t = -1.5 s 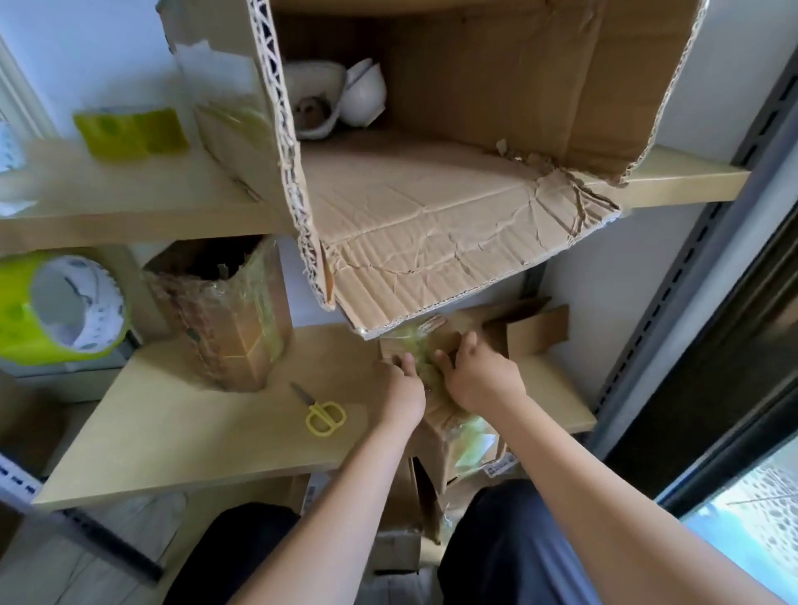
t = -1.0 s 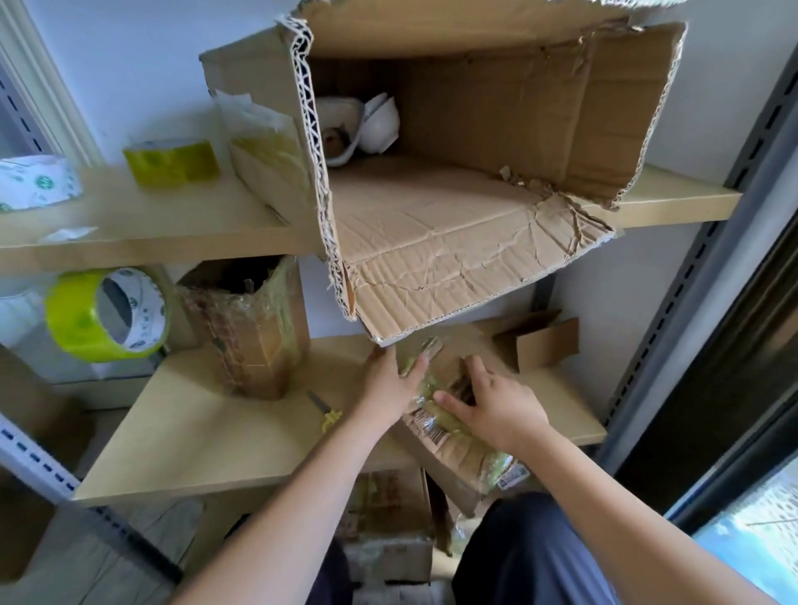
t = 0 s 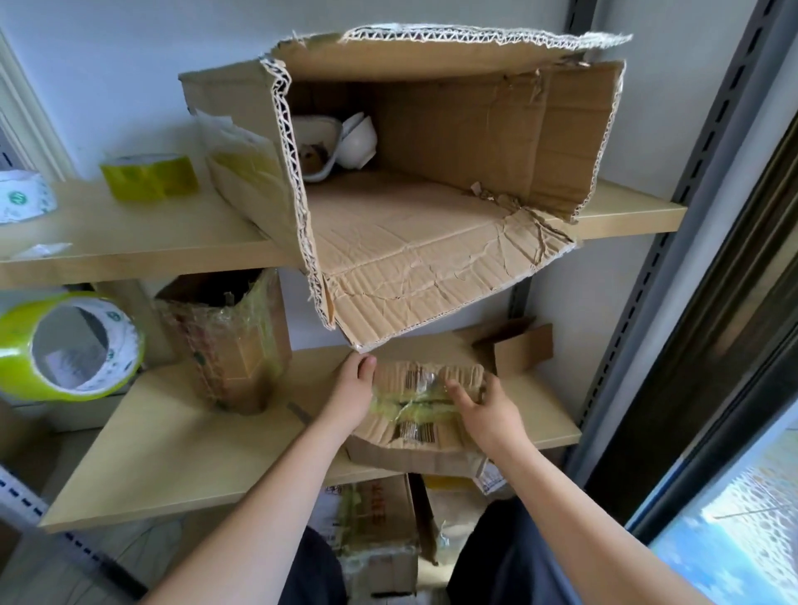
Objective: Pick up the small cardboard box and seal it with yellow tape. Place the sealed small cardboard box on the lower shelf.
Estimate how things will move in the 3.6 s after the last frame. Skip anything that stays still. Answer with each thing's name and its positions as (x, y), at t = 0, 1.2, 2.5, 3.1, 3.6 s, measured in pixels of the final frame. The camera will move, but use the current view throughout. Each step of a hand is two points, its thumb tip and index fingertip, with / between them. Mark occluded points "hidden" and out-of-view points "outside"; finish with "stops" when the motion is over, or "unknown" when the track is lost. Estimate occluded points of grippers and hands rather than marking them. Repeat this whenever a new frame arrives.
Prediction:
small cardboard box with white shipping label: (415, 420) (411, 451) (361, 444) (332, 462) outside
left hand: (372, 353)/(380, 357) (364, 402)/(365, 409) (349, 430)/(327, 406) (319, 437)/(313, 403) (195, 592)/(235, 551)
right hand: (449, 379)/(481, 369) (442, 400)/(464, 433) (383, 414)/(384, 390) (359, 428)/(366, 395) (287, 578)/(300, 530)

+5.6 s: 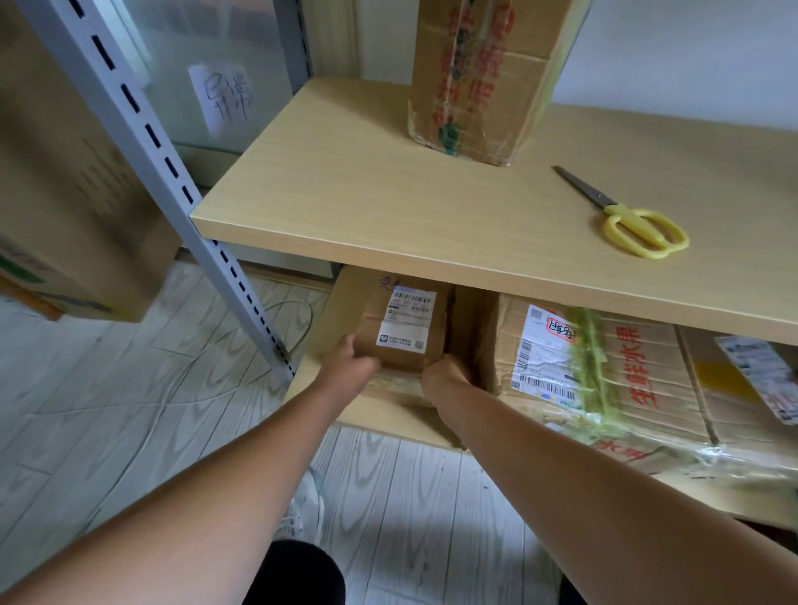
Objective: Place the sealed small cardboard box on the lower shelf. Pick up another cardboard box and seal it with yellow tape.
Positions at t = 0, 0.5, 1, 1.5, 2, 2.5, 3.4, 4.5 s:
small cardboard box with white shipping label: (403, 327) (405, 322) (405, 333) (438, 342) stops
tall cardboard box with red print: (486, 77) (486, 77) (486, 77) (486, 77) (486, 77) (486, 77) (486, 77) (530, 31)
tape-covered cardboard lid piece: outside outside outside outside outside outside (677, 153) (728, 117)
left hand: (378, 361)/(371, 336) (393, 357)/(365, 334) (412, 353)/(418, 337) (536, 64)/(515, 15) outside outside outside outside
right hand: (433, 391)/(429, 373) (420, 377)/(421, 363) (409, 370)/(421, 398) outside outside outside unknown

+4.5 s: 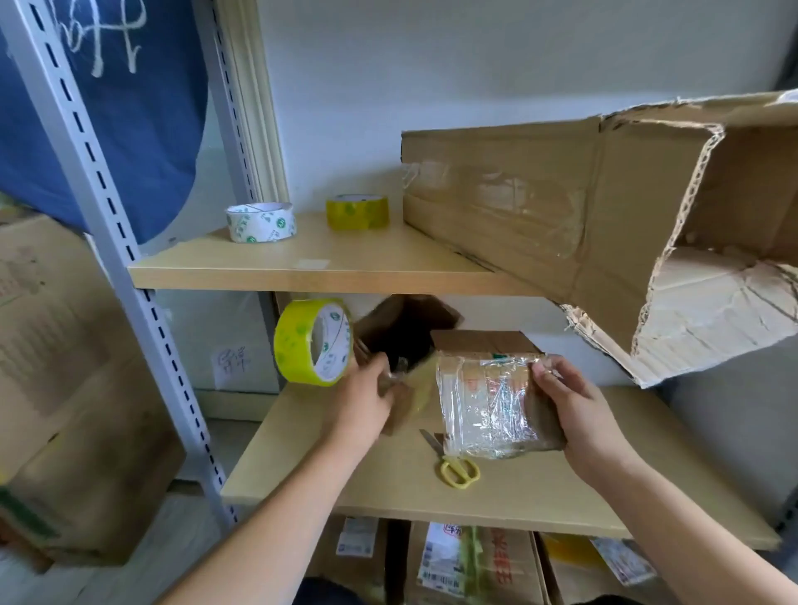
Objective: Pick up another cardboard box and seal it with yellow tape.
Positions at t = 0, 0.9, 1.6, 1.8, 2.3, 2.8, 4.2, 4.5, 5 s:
tall cardboard box with red print: (401, 355) outside outside outside outside outside outside outside outside
tape-covered cardboard lid piece: (494, 399) (543, 543) outside outside outside outside outside outside outside
left hand: (402, 381)/(386, 377) outside outside outside outside outside outside outside outside
right hand: (531, 367)/(536, 379) (654, 581)/outside outside outside outside/(566, 600) outside outside outside outside

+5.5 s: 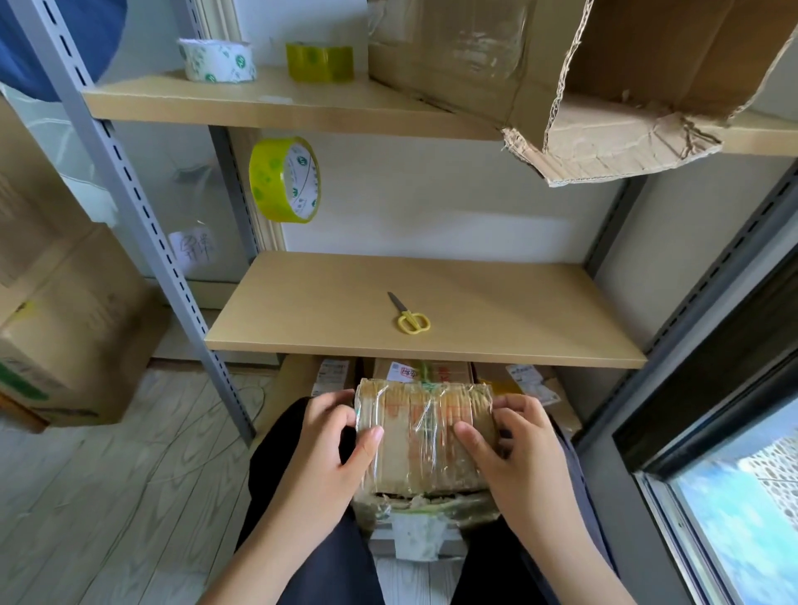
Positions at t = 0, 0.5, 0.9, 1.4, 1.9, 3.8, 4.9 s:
tall cardboard box with red print: (424, 516) (424, 522) (423, 527) (423, 523) (423, 520) (481, 273) (497, 260)
tape-covered cardboard lid piece: (424, 439) (426, 445) (425, 449) (426, 446) (424, 451) (476, 329) (489, 322)
left hand: (378, 427)/(363, 440) (377, 418)/(386, 431) (374, 419)/(361, 473) (367, 386)/(393, 371) (367, 392)/(394, 387) (445, 250)/(451, 274) (276, 258)/(284, 244)
right hand: (455, 428)/(478, 442) (474, 447)/(470, 476) (482, 431)/(476, 461) (474, 396)/(460, 371) (472, 402)/(460, 371) (516, 209)/(496, 222) (443, 206)/(431, 200)

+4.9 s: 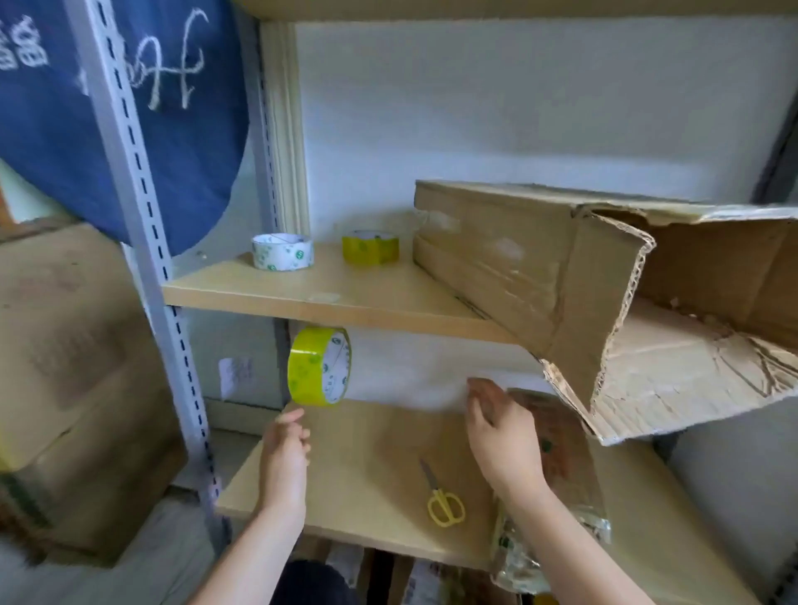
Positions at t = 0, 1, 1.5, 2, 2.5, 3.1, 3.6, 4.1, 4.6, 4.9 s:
tape-covered cardboard lid piece: (530, 561) (530, 561) (530, 561) (530, 561) (530, 561) (530, 561) (529, 531) (537, 543) stops
bright yellow tape roll: (319, 365) (274, 364) (273, 350) (377, 509) outside outside outside outside outside outside
left hand: (297, 427)/(308, 411) (313, 318)/(315, 318) (307, 287)/(314, 294) (401, 430)/(409, 433) (574, 583)/outside (550, 580)/(545, 567) (549, 575)/(547, 566) outside outside/(539, 594) (529, 597)/(520, 592)
right hand: (475, 393)/(463, 383) (304, 306)/(302, 322) (308, 270)/(312, 287) (416, 375)/(403, 360) (566, 506)/(560, 506) (536, 458)/(532, 458) (523, 539)/(517, 470) (529, 515)/(514, 462) stops

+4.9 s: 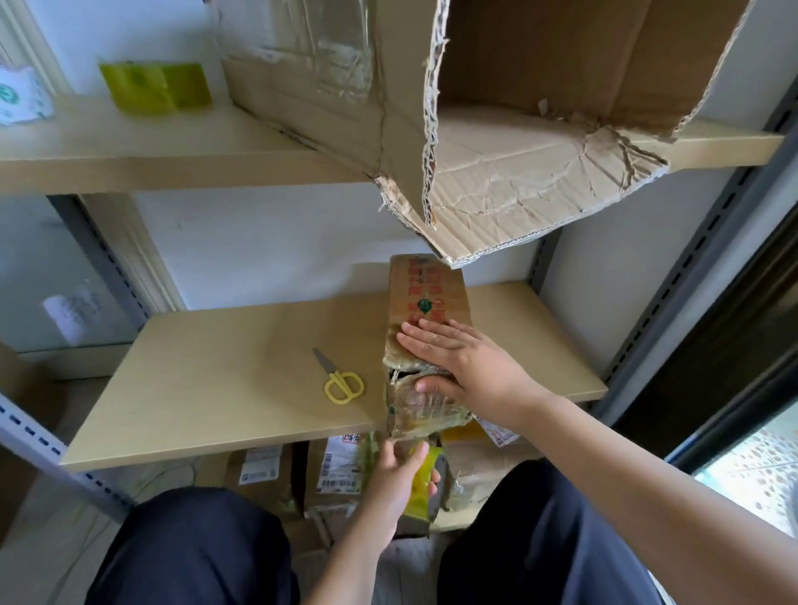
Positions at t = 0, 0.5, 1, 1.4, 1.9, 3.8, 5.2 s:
tall cardboard box with red print: (426, 334) (423, 341) (423, 330) (420, 332) (426, 337) (451, 327) (435, 318)
tape-covered cardboard lid piece: (424, 403) (419, 407) (411, 401) (414, 404) (418, 418) (445, 283) (433, 272)
bright yellow tape roll: (421, 482) (408, 501) (406, 471) (406, 470) (417, 485) (434, 375) (420, 402)
left hand: (430, 442)/(424, 440) (418, 462)/(417, 461) (399, 422)/(411, 437) (405, 430)/(410, 438) (412, 455)/(422, 451) (455, 316)/(411, 315) (421, 344)/(426, 347)
right hand: (415, 378)/(400, 330) (401, 361)/(393, 321) (396, 395)/(391, 328) (377, 398)/(370, 325) (381, 388)/(387, 338) (447, 242)/(462, 232) (505, 279)/(488, 269)

